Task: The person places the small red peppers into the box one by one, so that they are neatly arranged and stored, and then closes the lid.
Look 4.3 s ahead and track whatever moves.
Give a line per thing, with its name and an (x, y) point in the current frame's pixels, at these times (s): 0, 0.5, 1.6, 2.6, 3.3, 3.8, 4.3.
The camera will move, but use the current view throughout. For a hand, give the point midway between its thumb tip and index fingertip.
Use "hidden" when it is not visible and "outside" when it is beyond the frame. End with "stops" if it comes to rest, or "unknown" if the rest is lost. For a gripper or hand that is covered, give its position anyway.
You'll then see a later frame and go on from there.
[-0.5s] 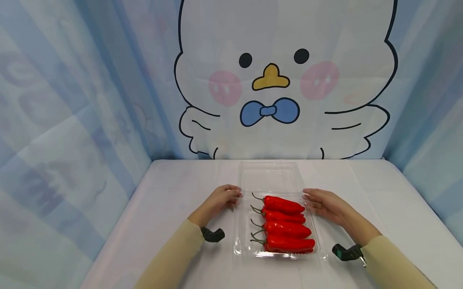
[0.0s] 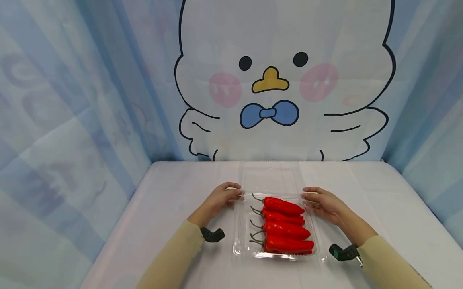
left hand: (242, 188) (241, 184) (241, 194) (237, 195) (236, 236) (238, 243) unknown
right hand: (303, 191) (305, 190) (306, 194) (309, 203) (318, 240) (317, 248) unknown

